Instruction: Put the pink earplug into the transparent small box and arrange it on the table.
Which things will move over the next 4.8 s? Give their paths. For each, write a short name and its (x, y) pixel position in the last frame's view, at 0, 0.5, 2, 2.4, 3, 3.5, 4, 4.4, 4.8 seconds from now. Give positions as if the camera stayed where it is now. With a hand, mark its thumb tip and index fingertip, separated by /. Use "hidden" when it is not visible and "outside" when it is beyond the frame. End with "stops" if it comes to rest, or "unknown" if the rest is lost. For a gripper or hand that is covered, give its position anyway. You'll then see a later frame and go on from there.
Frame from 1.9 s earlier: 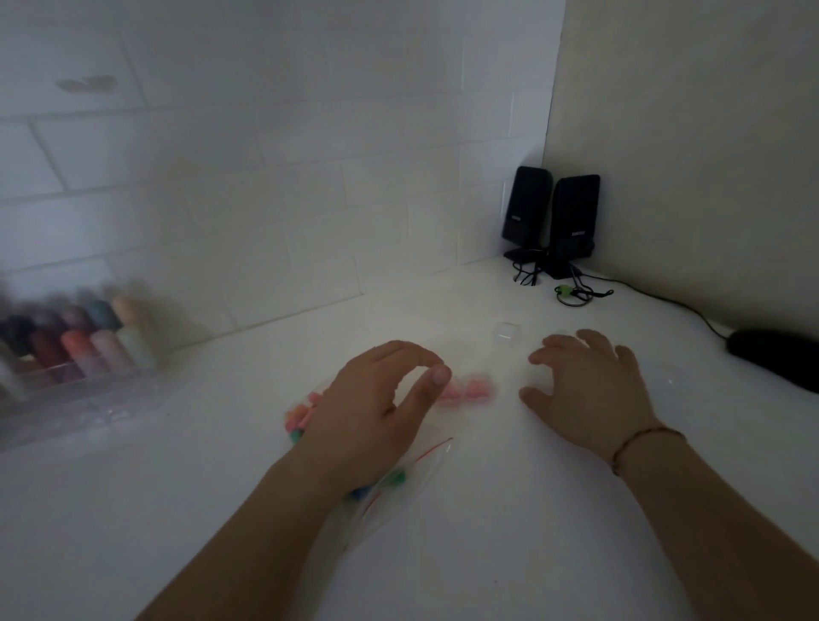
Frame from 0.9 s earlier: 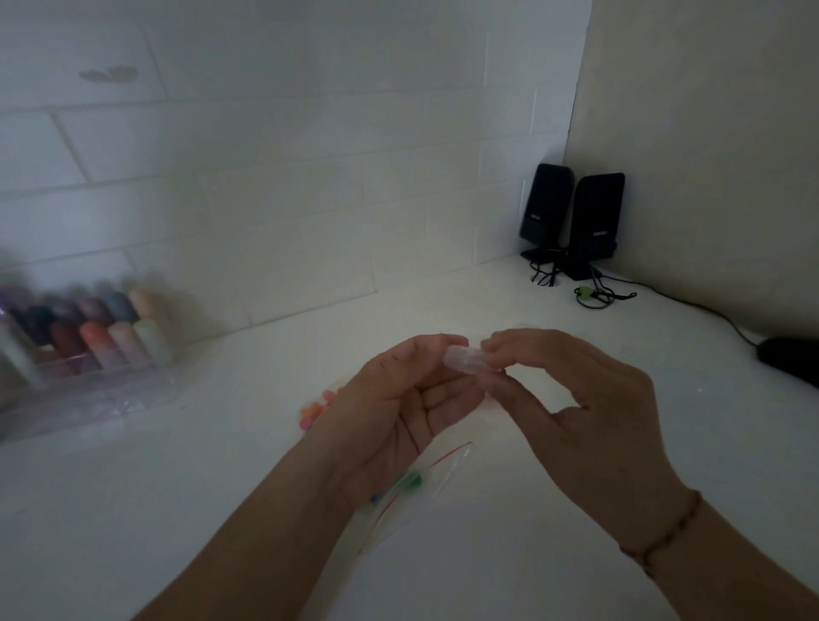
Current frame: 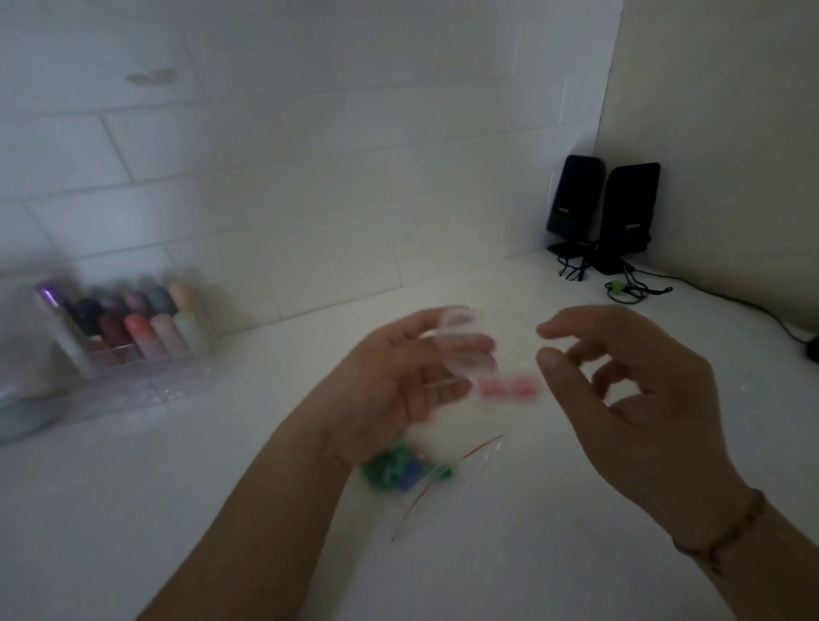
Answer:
small transparent box: (465, 348) (356, 326) (395, 339) (405, 342) (391, 335) (474, 385) (467, 378) (397, 340) (413, 350)
zip bag of colorful earplugs: (416, 466) (386, 445) (401, 455) (409, 455) (398, 453) (426, 483) (426, 483) (426, 483) (410, 462)
pink earplug: hidden hidden hidden hidden (461, 445) (480, 384) (472, 387) (437, 374) (411, 364)
left hand: (465, 346)/(477, 320) (384, 346)/(362, 308) (410, 377)/(422, 319) (417, 382)/(431, 322) (418, 339)/(415, 313) (487, 352)/(519, 359) (476, 342)/(507, 343) (419, 347)/(419, 305) (413, 356)/(429, 320)
right hand: (547, 349)/(535, 349) (436, 514)/(403, 429) (463, 473)/(430, 452) (481, 497)/(444, 463) (472, 480)/(462, 464) (482, 402)/(478, 394) (481, 400)/(469, 375) (497, 499)/(467, 485) (430, 493)/(420, 444)

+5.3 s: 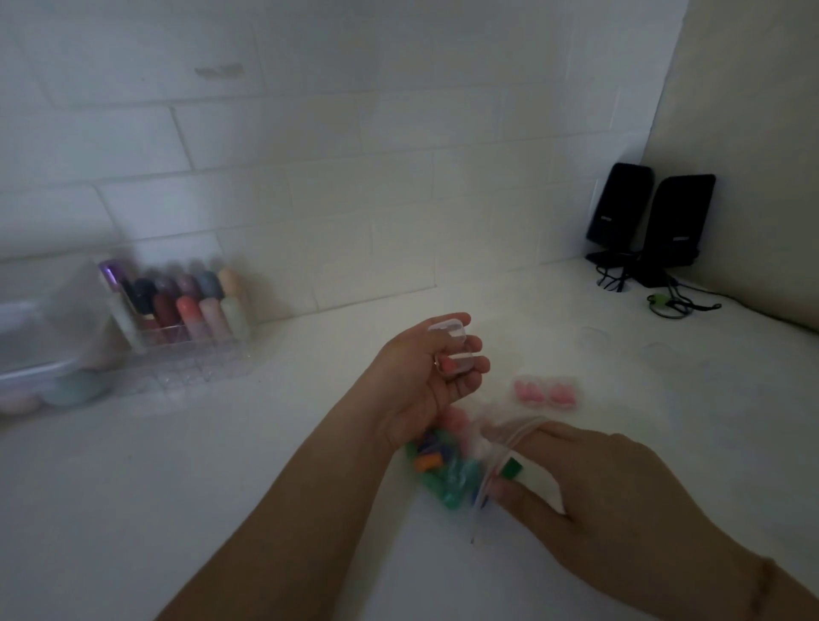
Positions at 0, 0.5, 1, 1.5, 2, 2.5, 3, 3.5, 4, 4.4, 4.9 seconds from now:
small transparent box: (454, 352) (466, 364) (458, 361) (455, 357) (477, 361) (525, 396) (527, 397) (596, 355) (612, 393) (603, 401) (603, 401)
zip bag of colorful earplugs: (457, 461) (469, 468) (465, 458) (468, 458) (489, 479) (489, 479) (489, 479) (489, 479) (489, 479) (478, 491) (470, 484)
pink earplug: hidden hidden hidden hidden (475, 373) (519, 403) (521, 403) (588, 357) (605, 393) (594, 400) (594, 400)
pink earplug: hidden hidden hidden (498, 444) (557, 438) (533, 394) (535, 399) (603, 355) (615, 392) (607, 403) (607, 403)
left hand: (464, 343)/(476, 321) (476, 379)/(487, 328) (468, 361)/(489, 334) (468, 349)/(484, 329) (496, 358)/(512, 324) (540, 367)/(567, 363) (540, 405)/(557, 338) (565, 403)/(559, 305) (555, 505)/(609, 458) (530, 439)/(554, 446) (566, 427)/(576, 403)
right hand: (488, 475)/(480, 450) (496, 471)/(489, 469) (499, 467)/(489, 456) (507, 451)/(507, 461) (570, 449)/(570, 427) (546, 396)/(532, 398) (575, 369)/(563, 368) (597, 354)/(595, 346) (611, 371)/(619, 368) (641, 354)/(634, 349) (676, 439)/(650, 395)

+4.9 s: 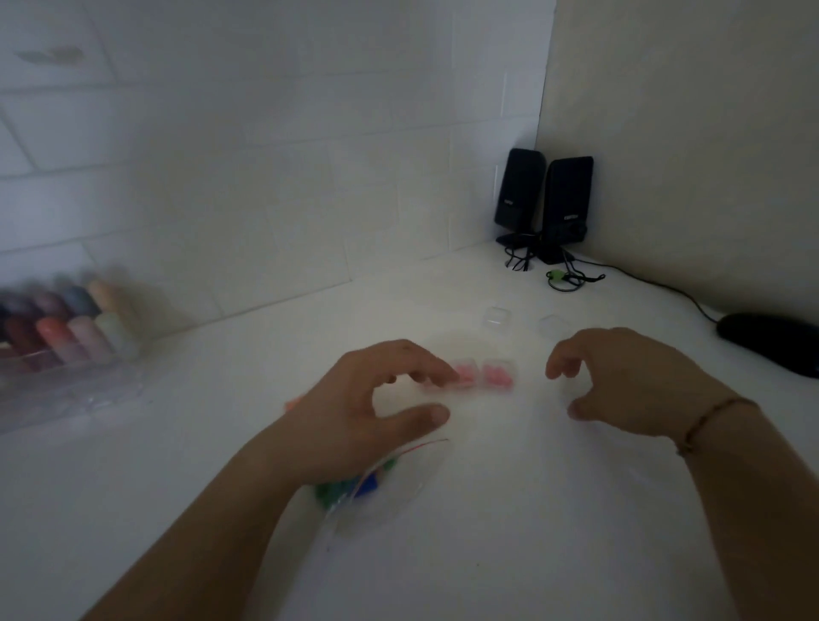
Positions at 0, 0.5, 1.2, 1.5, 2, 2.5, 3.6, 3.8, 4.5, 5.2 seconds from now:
small transparent box: (573, 384) (441, 348) (420, 346) (428, 345) (430, 361) (306, 319) (318, 327) (328, 330) (331, 334) (340, 329)
zip bag of colorful earplugs: (365, 485) (365, 485) (365, 485) (365, 485) (365, 485) (365, 485) (338, 445) (341, 445) (333, 451) (335, 457)
left hand: (444, 407)/(458, 382) (417, 342)/(462, 356) (412, 326)/(423, 330) (412, 335)/(431, 333) (426, 362)/(427, 348) (317, 305)/(326, 303) (357, 361)/(338, 311) (355, 362)/(344, 315) (351, 345)/(349, 322) (360, 313)/(356, 350)
right hand: (560, 403)/(538, 365) (437, 364)/(450, 332) (447, 352)/(449, 341) (455, 350)/(455, 349) (456, 354)/(451, 362) (431, 546)/(388, 546) (368, 482)/(356, 441) (367, 483)/(343, 428) (368, 473)/(348, 451) (409, 478)/(361, 455)

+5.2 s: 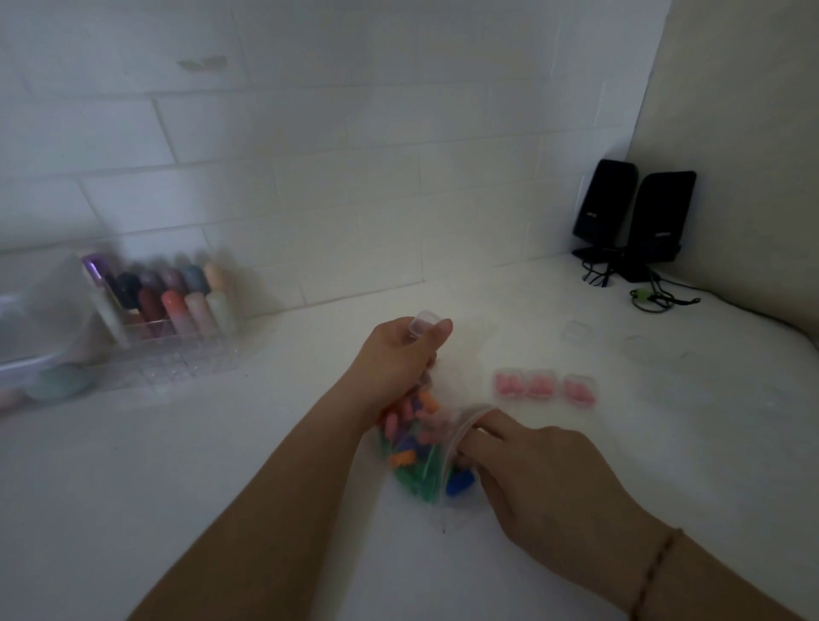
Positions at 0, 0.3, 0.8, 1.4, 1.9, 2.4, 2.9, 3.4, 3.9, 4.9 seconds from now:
small transparent box: (426, 328) (429, 328) (447, 339) (508, 374) (440, 317) (412, 323) (413, 329) (415, 329) (411, 329) (514, 367)
zip bag of colorful earplugs: (429, 449) (423, 456) (441, 467) (441, 467) (441, 467) (435, 472) (432, 466) (430, 464) (424, 461) (450, 481)
pink earplug: hidden hidden (557, 367) (505, 371) (442, 323) hidden hidden hidden hidden (502, 370)
pink earplug: hidden hidden hidden hidden hidden hidden hidden hidden (451, 451) (518, 369)
left hand: (449, 314)/(436, 349) (451, 314)/(441, 347) (467, 303)/(485, 332) (514, 333)/(548, 362) (446, 287)/(457, 292) (434, 327)/(428, 299) (433, 338)/(429, 311) (434, 337)/(432, 312) (430, 328)/(429, 314) (511, 325)/(555, 348)
right hand: (487, 482)/(445, 452) (466, 487)/(433, 466) (539, 375)/(543, 352) (517, 385)/(501, 383) (560, 439)/(533, 463) (465, 543)/(441, 461) (451, 493)/(442, 437) (452, 484)/(428, 429) (462, 462)/(451, 460) (531, 387)/(522, 377)

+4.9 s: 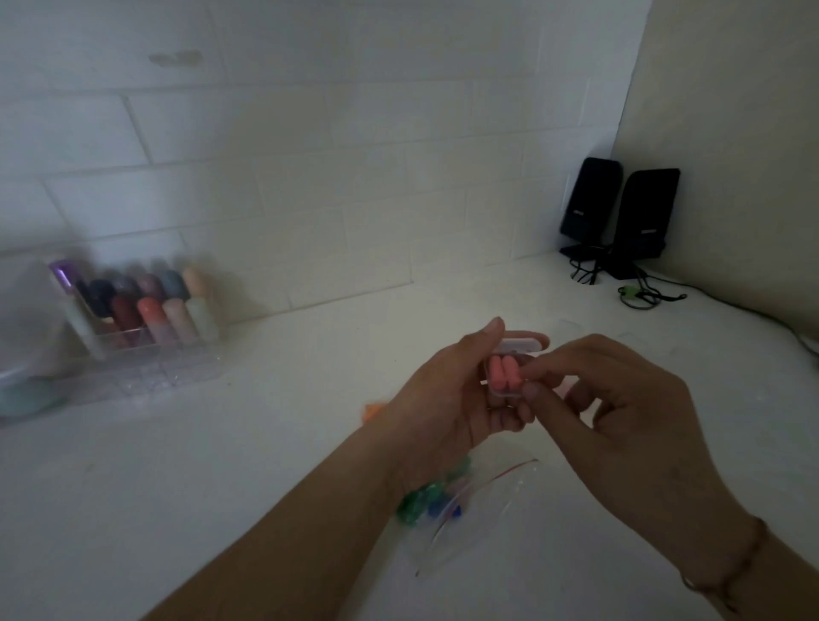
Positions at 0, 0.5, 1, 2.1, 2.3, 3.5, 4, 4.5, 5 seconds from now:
small transparent box: (509, 370) (515, 373) (644, 343) (610, 395) stops
small transparent box: hidden hidden hidden (685, 349) (577, 343) (528, 356) (518, 366) (484, 338) (373, 310)
zip bag of colorful earplugs: (445, 497) (445, 497) (445, 497) (445, 497) (445, 497) (445, 497) (445, 497) (445, 497) (410, 466)
pink earplug: (496, 374) (508, 376) (635, 343) (602, 395) stops
pink earplug: (513, 373) (520, 372) (647, 342) (615, 397) stops
left hand: (504, 326)/(549, 348) (524, 378)/(519, 304) (493, 368)/(506, 349) (469, 346)/(486, 340) (510, 342)/(525, 349) (517, 334)/(546, 341) (519, 365)/(518, 350) (498, 349)/(507, 321) (408, 325)/(397, 310)
right hand: (526, 389)/(517, 380) (549, 350)/(542, 369) (626, 323)/(643, 317) (660, 356)/(656, 326) (561, 356)/(552, 319) (553, 375)/(553, 333) (550, 375)/(533, 363) (544, 364)/(530, 343) (469, 554)/(424, 471)

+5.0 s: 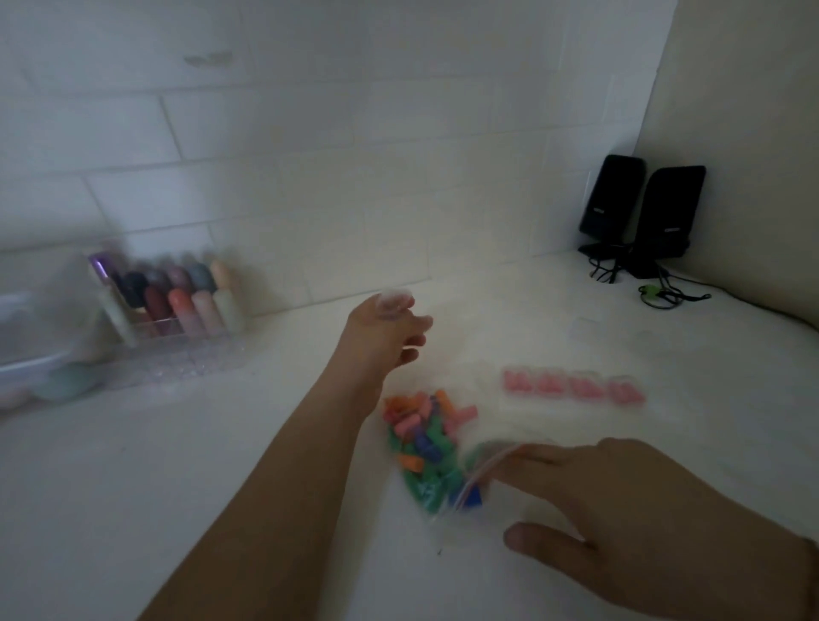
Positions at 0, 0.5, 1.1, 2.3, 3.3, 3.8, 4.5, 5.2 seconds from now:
small transparent box: (394, 305) (438, 344) (436, 338) (420, 327) (510, 341) (414, 305) (428, 314) (522, 351)
zip bag of colorful earplugs: (433, 455) (443, 453) (455, 453) (486, 452) (486, 452) (486, 452) (465, 445) (500, 465)
pink earplug: hidden hidden hidden (539, 414) (502, 351) (414, 325) (428, 332) (509, 363)
pink earplug: hidden hidden hidden hidden hidden hidden (486, 417) (578, 341)
left hand: (429, 320)/(418, 305) (451, 379)/(458, 347) (464, 377)/(461, 337) (454, 337)/(438, 330) (500, 296)/(535, 318) (432, 308)/(426, 291) (444, 322)/(442, 298) (504, 302)/(557, 332)
right hand: (489, 541)/(445, 461) (472, 526)/(441, 427) (507, 471)/(445, 409) (521, 430)/(546, 432) (565, 377)/(558, 355) (532, 479)/(486, 450) (496, 439)/(478, 428) (584, 368)/(587, 305)

